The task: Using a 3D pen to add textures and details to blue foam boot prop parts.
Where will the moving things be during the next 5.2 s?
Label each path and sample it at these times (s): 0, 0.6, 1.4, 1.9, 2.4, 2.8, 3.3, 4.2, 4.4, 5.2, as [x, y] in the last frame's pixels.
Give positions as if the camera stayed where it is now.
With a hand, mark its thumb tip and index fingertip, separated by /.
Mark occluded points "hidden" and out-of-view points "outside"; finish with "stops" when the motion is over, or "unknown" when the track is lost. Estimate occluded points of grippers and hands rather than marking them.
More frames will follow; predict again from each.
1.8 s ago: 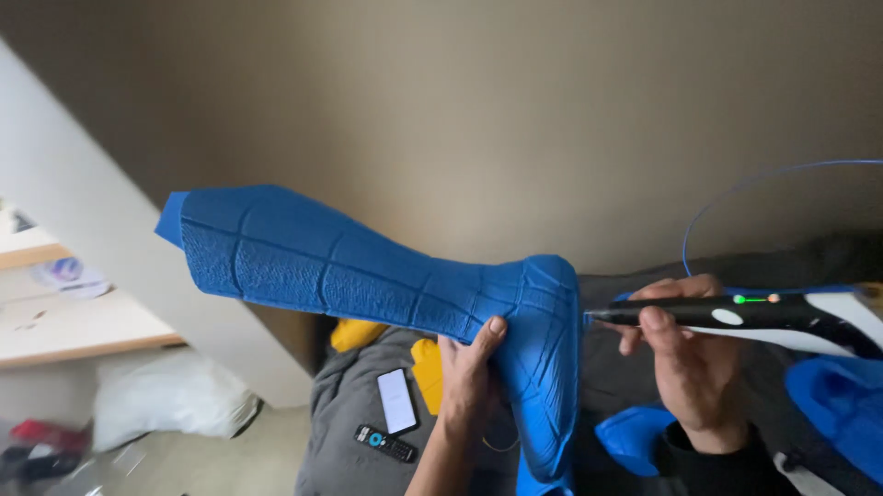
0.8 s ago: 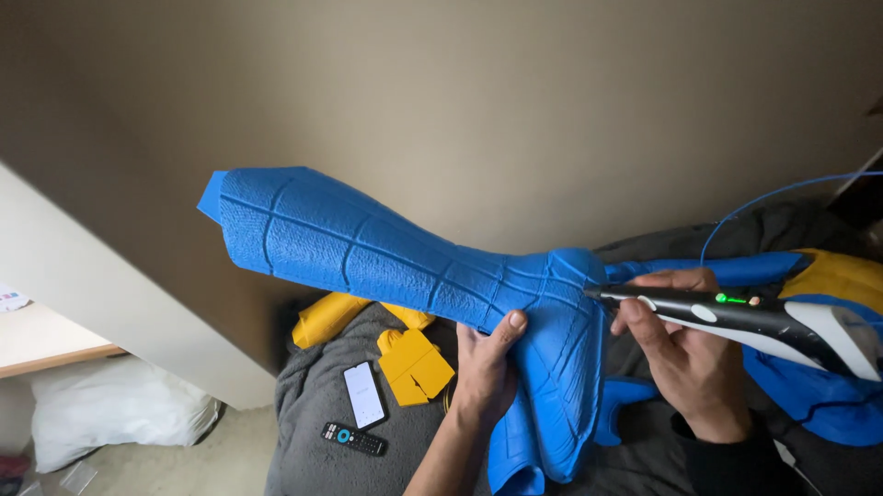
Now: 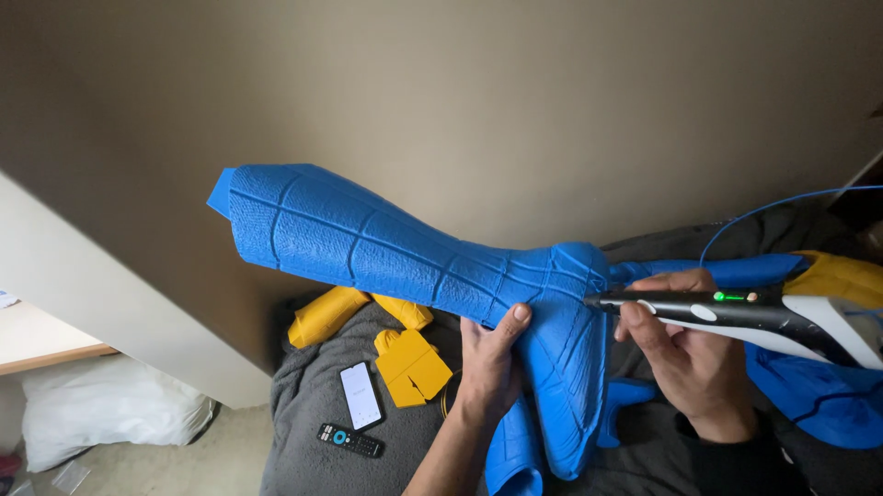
black and white 3D pen: [740, 316] [747, 311] [738, 319] [727, 324] [714, 331] [705, 336] [700, 344] [721, 315] [721, 318] [699, 349]
left hand: [524, 306]/[513, 276] [529, 311]/[510, 274] [531, 310]/[505, 270] [527, 306]/[495, 271] [526, 301]/[490, 268] stops
right hand: [629, 308]/[641, 288] [635, 292]/[651, 276] [631, 309]/[644, 290] [620, 315]/[634, 299] [610, 319]/[626, 304] [603, 329]/[617, 310] [601, 338]/[613, 319] [618, 306]/[637, 292] [621, 306]/[638, 289] [601, 341]/[616, 324]

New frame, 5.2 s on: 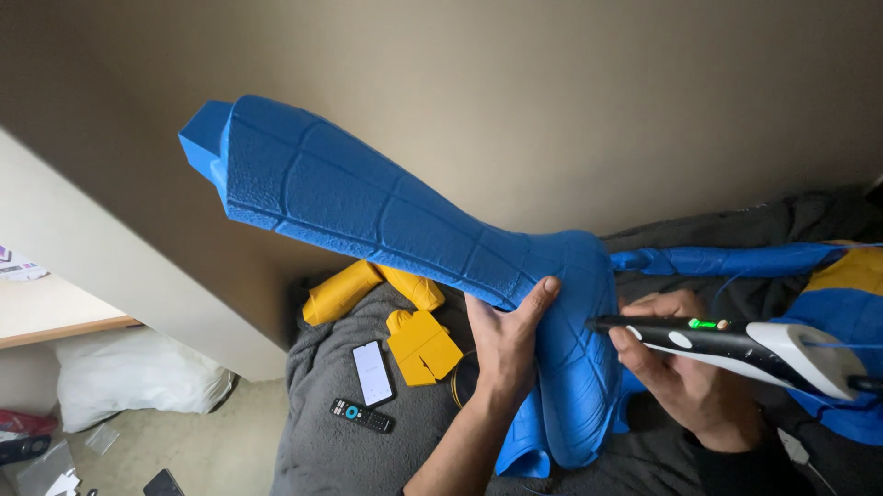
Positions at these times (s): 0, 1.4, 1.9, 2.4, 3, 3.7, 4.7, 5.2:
blue boot prop with web pattern: [453, 247] [453, 243] [455, 244] [451, 242] [455, 241] [444, 250] [593, 260] [605, 229]
black and white 3D pen: [720, 344] [720, 346] [707, 352] [722, 344] [746, 335] [817, 341] [775, 326] [766, 288]
left hand: [551, 282]/[504, 253] [556, 279]/[502, 251] [555, 278]/[500, 250] [554, 279]/[500, 249] [562, 287]/[509, 255] [509, 278]/[488, 239] [556, 239]/[549, 192] [570, 208]/[573, 163]
right hand: [617, 332]/[633, 315] [616, 336]/[634, 319] [607, 346]/[618, 326] [617, 335]/[634, 318] [641, 318]/[659, 307] [732, 326]/[725, 300] [653, 304]/[661, 285] [656, 268]/[667, 257]

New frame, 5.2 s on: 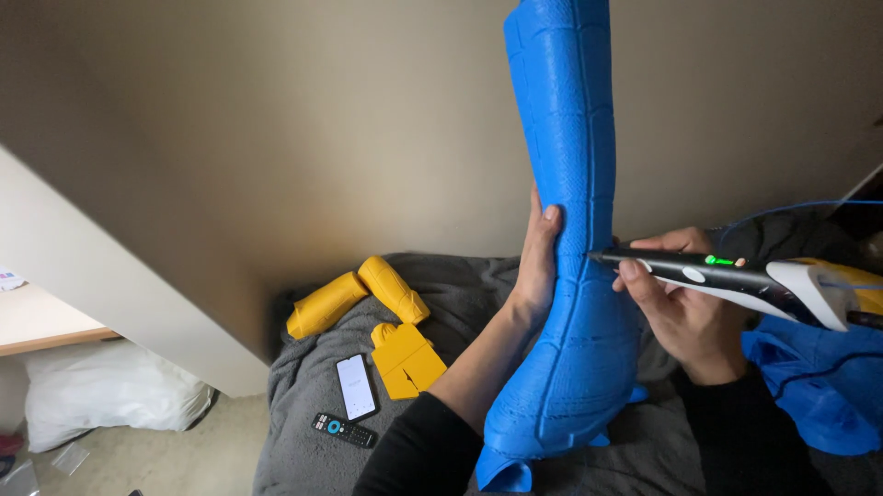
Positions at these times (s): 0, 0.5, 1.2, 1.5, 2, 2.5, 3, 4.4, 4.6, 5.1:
blue boot prop with web pattern: [584, 227] [588, 227] [590, 228] [586, 229] [587, 233] [590, 236] [591, 237] [593, 244] [591, 244] [573, 229]
black and white 3D pen: [724, 278] [739, 276] [742, 274] [738, 273] [741, 276] [747, 279] [748, 277] [775, 285] [787, 289] [834, 299]
left hand: [551, 206]/[554, 167] [562, 203]/[544, 170] [564, 204]/[539, 172] [560, 207]/[533, 179] [569, 207]/[533, 172] [574, 210]/[531, 172] [575, 212]/[537, 173] [597, 261]/[563, 175] [590, 262]/[549, 176] [543, 219]/[558, 175]
right hand: [629, 261]/[638, 252] [639, 261]/[653, 251] [641, 257]/[655, 251] [637, 258]/[648, 254] [641, 258]/[655, 253] [647, 261]/[663, 252] [648, 261]/[664, 250] [688, 259]/[699, 251] [701, 264]/[709, 258] [793, 289]/[774, 290]

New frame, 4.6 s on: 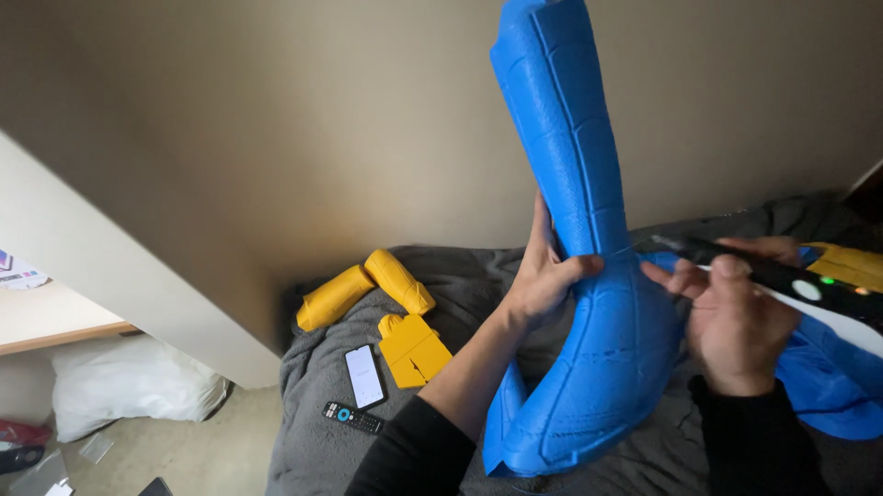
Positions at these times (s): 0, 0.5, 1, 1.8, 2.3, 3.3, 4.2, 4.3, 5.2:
blue boot prop with web pattern: [599, 244] [579, 229] [529, 204] [470, 192] [430, 210] [429, 215] [432, 205] stops
black and white 3D pen: [803, 287] [855, 296] [855, 296] [775, 312] [711, 299] [703, 293] [711, 252] [709, 250] [714, 258]
left hand: [598, 263]/[554, 176] [548, 221]/[563, 175] [482, 182]/[547, 171] [460, 184]/[488, 166] [413, 209]/[436, 183] [414, 214]/[435, 188] [410, 197]/[429, 176] [417, 201]/[435, 182] [420, 202]/[438, 182]
right hand: [712, 262]/[721, 256] [811, 287]/[791, 288] [812, 276]/[793, 292] [672, 304]/[653, 279] [596, 289]/[599, 272] [588, 288]/[593, 275] [609, 244]/[614, 245] [608, 248]/[615, 244] [612, 256]/[620, 256]

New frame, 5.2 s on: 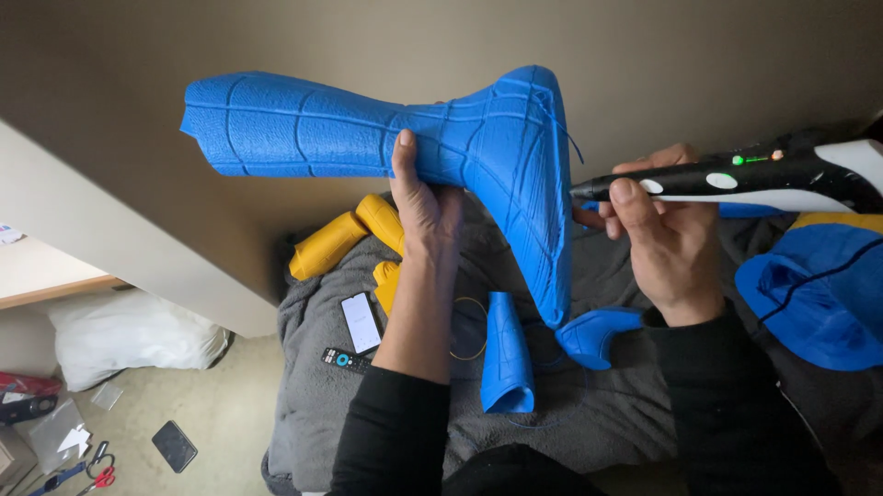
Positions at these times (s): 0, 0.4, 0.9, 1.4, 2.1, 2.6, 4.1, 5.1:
left hand: [402, 134]/[423, 112] [404, 136]/[421, 118] [406, 136]/[417, 122] [407, 136]/[419, 120] [412, 140]/[430, 120] [416, 144]/[424, 127] [423, 144]/[427, 126] [426, 144]/[431, 122]

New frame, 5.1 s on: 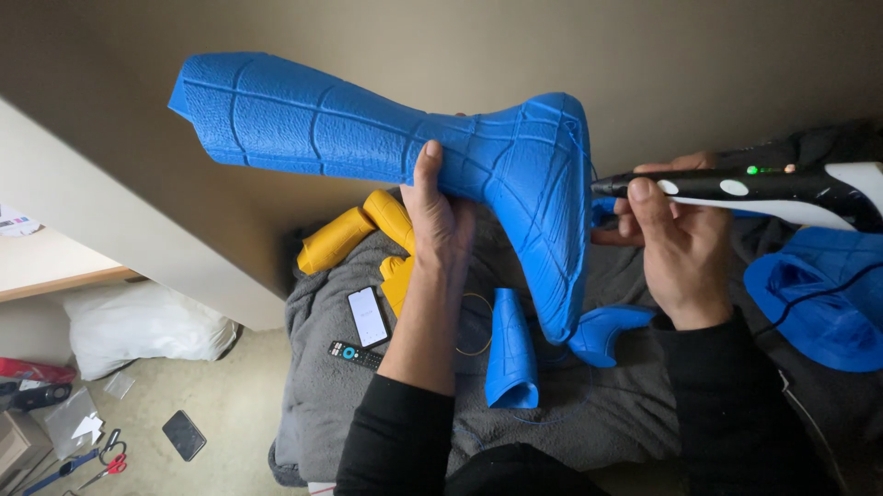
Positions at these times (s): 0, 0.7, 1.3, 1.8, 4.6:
blue boot prop with web pattern: [436, 152] [440, 154] [442, 158] [440, 158] [409, 161]
left hand: [434, 143]/[438, 121] [437, 148]/[435, 125] [440, 148]/[441, 121] [441, 153]/[443, 128] [414, 164]/[405, 142]

